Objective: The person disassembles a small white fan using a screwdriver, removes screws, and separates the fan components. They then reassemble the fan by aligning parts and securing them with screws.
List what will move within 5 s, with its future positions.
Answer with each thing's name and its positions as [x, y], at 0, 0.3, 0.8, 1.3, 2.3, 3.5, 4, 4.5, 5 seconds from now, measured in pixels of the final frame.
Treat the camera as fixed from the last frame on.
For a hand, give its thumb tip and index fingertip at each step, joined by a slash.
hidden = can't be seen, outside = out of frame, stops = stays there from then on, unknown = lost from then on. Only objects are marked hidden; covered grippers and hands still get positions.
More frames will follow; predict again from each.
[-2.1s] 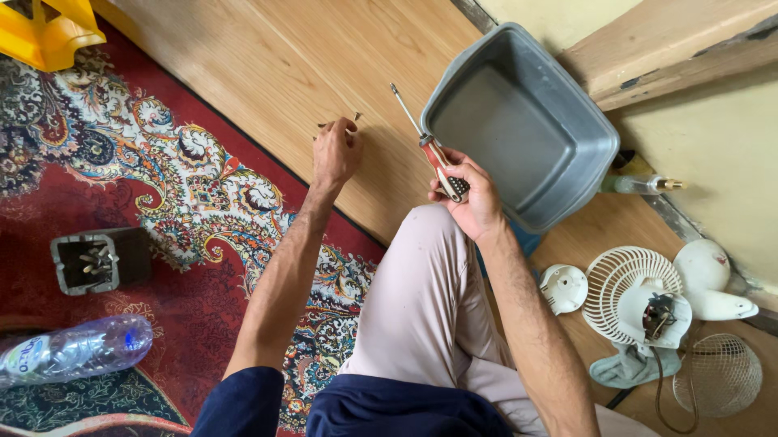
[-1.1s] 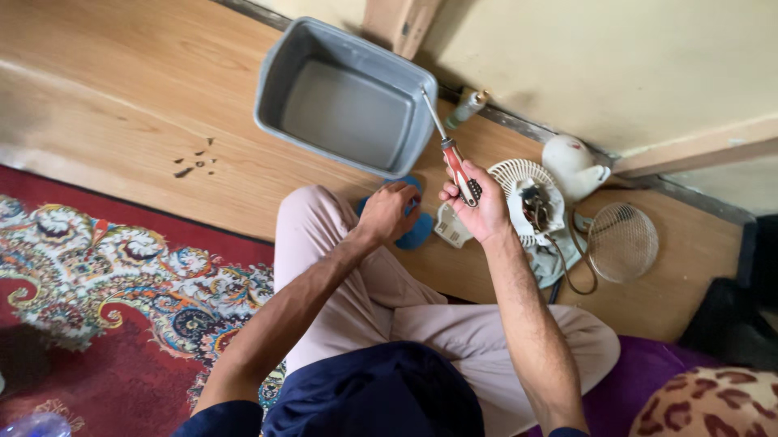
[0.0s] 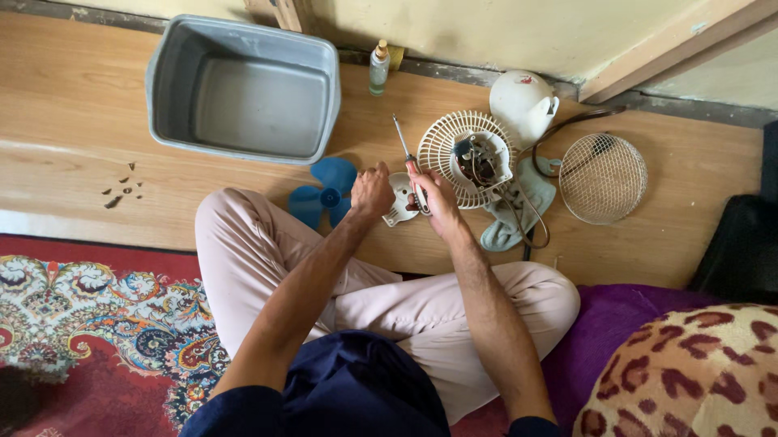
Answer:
screwdriver with flag-patterned handle: [412, 168] [420, 157] [436, 156] [413, 155] [387, 172] [428, 185] [411, 164] [465, 171] [389, 187]
white plastic motor cover with vent slots: [400, 199] [401, 191] [394, 161] [336, 167] [324, 165] [344, 181] [350, 188] [344, 182] [267, 175]
left hand: [384, 187]/[384, 175] [389, 170]/[386, 162] [370, 142]/[382, 139] [338, 143]/[335, 119] [330, 134]/[334, 113] [348, 148]/[359, 125] [353, 160]/[361, 134] [348, 143]/[359, 138] [310, 132]/[334, 127]
right hand: [414, 174]/[412, 175] [420, 169]/[419, 169] [435, 162]/[423, 162] [394, 172]/[411, 152] [358, 171]/[381, 144] [392, 177]/[421, 157] [384, 165]/[399, 143] [451, 164]/[460, 130] [379, 188]/[382, 167]

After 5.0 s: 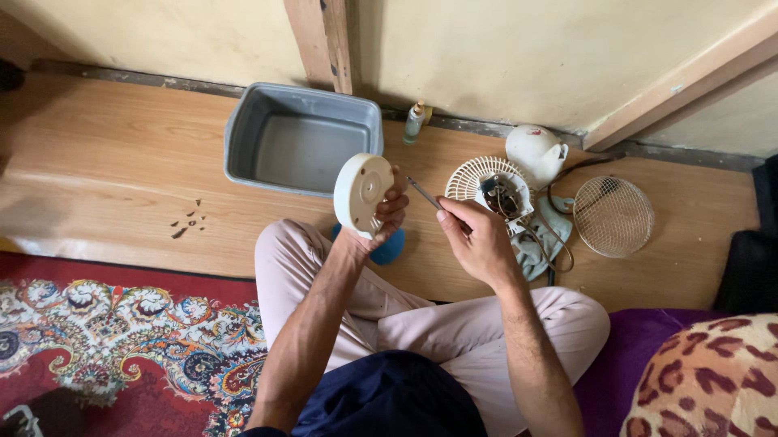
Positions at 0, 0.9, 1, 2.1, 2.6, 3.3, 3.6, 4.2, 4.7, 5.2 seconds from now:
screwdriver with flag-patterned handle: [447, 214] [429, 211] [431, 212] [456, 216] [450, 219] [451, 220] [449, 229] [454, 226] [460, 229] [467, 232]
white plastic motor cover with vent slots: [365, 195] [355, 210] [358, 210] [391, 221] [400, 225] [408, 231] [409, 234] [412, 237] [417, 239] [407, 237]
left hand: [376, 174]/[396, 170] [357, 173]/[381, 177] [357, 170]/[386, 180] [389, 184]/[397, 188] [399, 191]/[407, 195] [407, 196]/[413, 200] [407, 198]/[415, 203] [411, 202]/[418, 206] [413, 204]/[420, 209] [404, 204]/[411, 208]
right hand: [440, 213]/[440, 198] [429, 217]/[427, 203] [430, 216]/[428, 204] [435, 211]/[435, 203] [435, 211]/[428, 206] [433, 212]/[435, 208] [432, 219]/[425, 214] [442, 222]/[433, 209] [423, 223]/[434, 207] [435, 215]/[431, 210]

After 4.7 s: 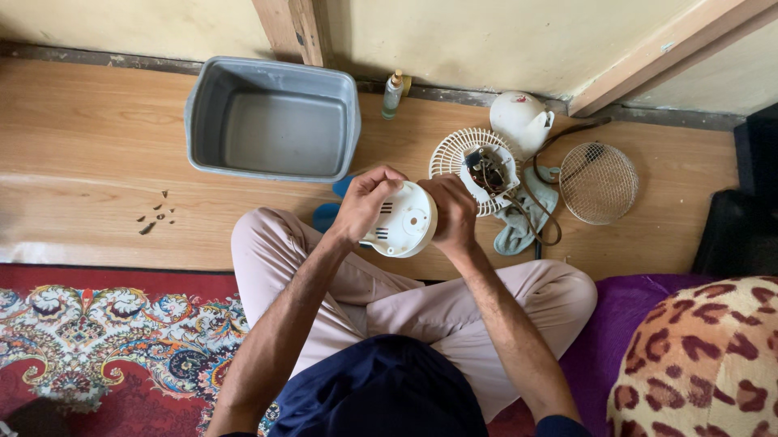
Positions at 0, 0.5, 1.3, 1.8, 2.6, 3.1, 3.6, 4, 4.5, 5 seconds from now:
screwdriver with flag-patterned handle: [447, 207] [454, 210] [411, 204] [435, 218] [419, 178] [438, 181] [446, 177] [436, 181] [438, 189] [425, 190]
white plastic motor cover with vent slots: [402, 220] [392, 218] [343, 209] [370, 217] [373, 216] [383, 201] [398, 154] [381, 146] [351, 135] [360, 137]
left hand: [397, 183]/[405, 188] [387, 183]/[395, 188] [356, 187]/[378, 192] [373, 186]/[402, 201] [379, 193]/[409, 190] [377, 180]/[410, 182] [340, 182]/[407, 164] [394, 178]/[403, 170] [361, 161]/[368, 143] [375, 162]/[371, 145]
right hand: [408, 203]/[419, 186] [421, 194]/[416, 189] [396, 202]/[397, 194] [419, 173]/[408, 176] [410, 169]/[401, 173] [414, 180]/[406, 168] [442, 143]/[428, 162] [427, 147]/[419, 160] [431, 161]/[410, 158] [409, 181]/[398, 161]

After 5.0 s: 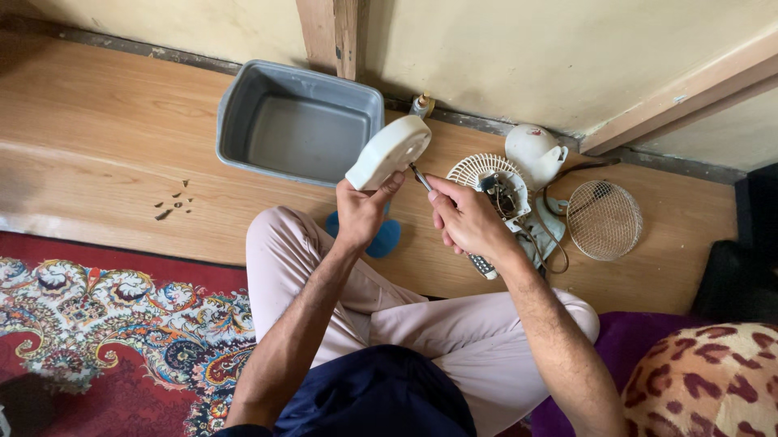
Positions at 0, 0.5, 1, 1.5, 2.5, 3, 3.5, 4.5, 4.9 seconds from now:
screwdriver with flag-patterned handle: [446, 209] [442, 203] [443, 198] [433, 195] [445, 204] [454, 208] [454, 229] [455, 266] [444, 256]
white plastic motor cover with vent slots: [389, 153] [396, 159] [403, 157] [412, 169] [423, 180] [433, 183] [445, 197] [445, 204] [448, 215]
left hand: [401, 178]/[398, 161] [402, 179]/[397, 163] [405, 176]/[397, 154] [413, 184]/[407, 163] [417, 194]/[415, 181] [421, 199]/[422, 185] [425, 212]/[433, 196] [425, 221]/[432, 202] [425, 232]/[436, 210]
right hand: [432, 198]/[422, 178] [428, 196]/[425, 196] [432, 189]/[438, 184] [428, 196]/[427, 194] [432, 193]/[427, 190] [437, 197]/[442, 193] [431, 214]/[433, 204] [441, 213]/[435, 204] [435, 221]/[445, 203]

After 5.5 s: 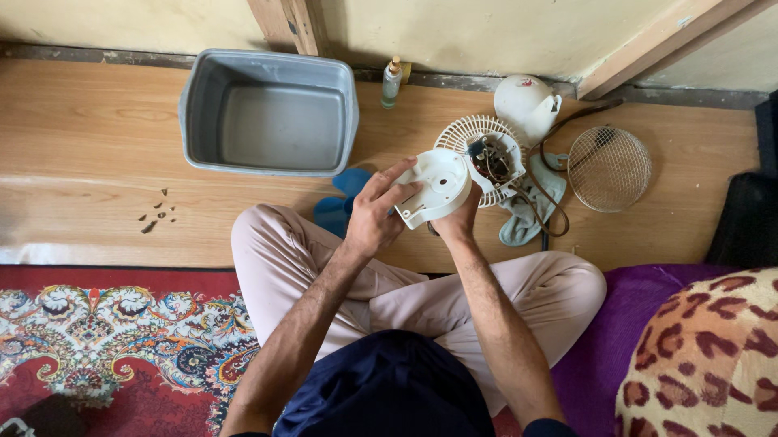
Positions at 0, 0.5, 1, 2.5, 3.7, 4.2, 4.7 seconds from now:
screwdriver with flag-patterned handle: [434, 228] [425, 222] [424, 215] [420, 231] [417, 215] [504, 156] [531, 151]
white plastic motor cover with vent slots: [433, 188] [415, 174] [379, 148] [388, 165] [386, 155] stops
left hand: [407, 208]/[418, 184] [402, 196]/[402, 178] [382, 169]/[394, 164] [394, 173]/[393, 174] [402, 191]/[389, 177] [437, 186]/[428, 164] [482, 190]/[490, 145]
right hand: [420, 184]/[434, 169] [417, 186]/[422, 180] [420, 178]/[422, 178] [414, 191]/[418, 187] [413, 223]/[428, 216] [508, 165]/[513, 162] [534, 156]/[538, 146]

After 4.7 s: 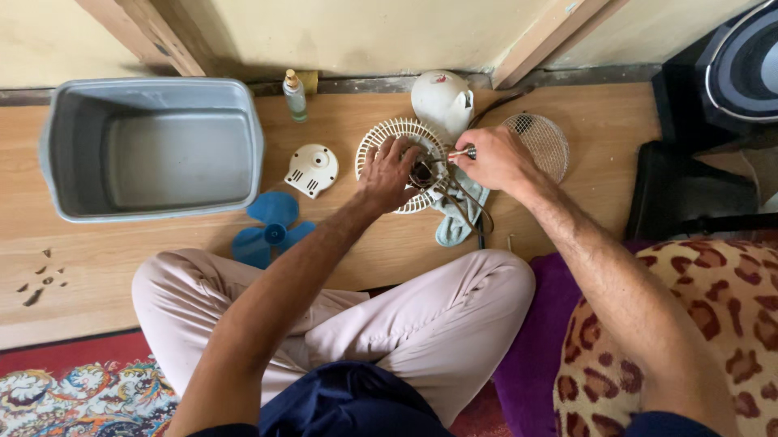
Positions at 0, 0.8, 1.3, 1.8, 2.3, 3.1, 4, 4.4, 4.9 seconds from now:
left hand: [416, 195]/[417, 149] [420, 203]/[430, 152] [417, 205]/[432, 156] [415, 204]/[427, 152] [422, 203]/[430, 158] [419, 208]/[426, 153] [418, 210]/[427, 156] [419, 206]/[427, 160] [424, 169]/[426, 158]
right hand: [458, 159]/[461, 148] [458, 154]/[462, 146] [457, 155]/[462, 147] [454, 150]/[456, 146] [449, 142]/[448, 137] [444, 159]/[453, 165] [452, 156]/[466, 158] [461, 163]/[468, 152] [447, 168]/[454, 158]

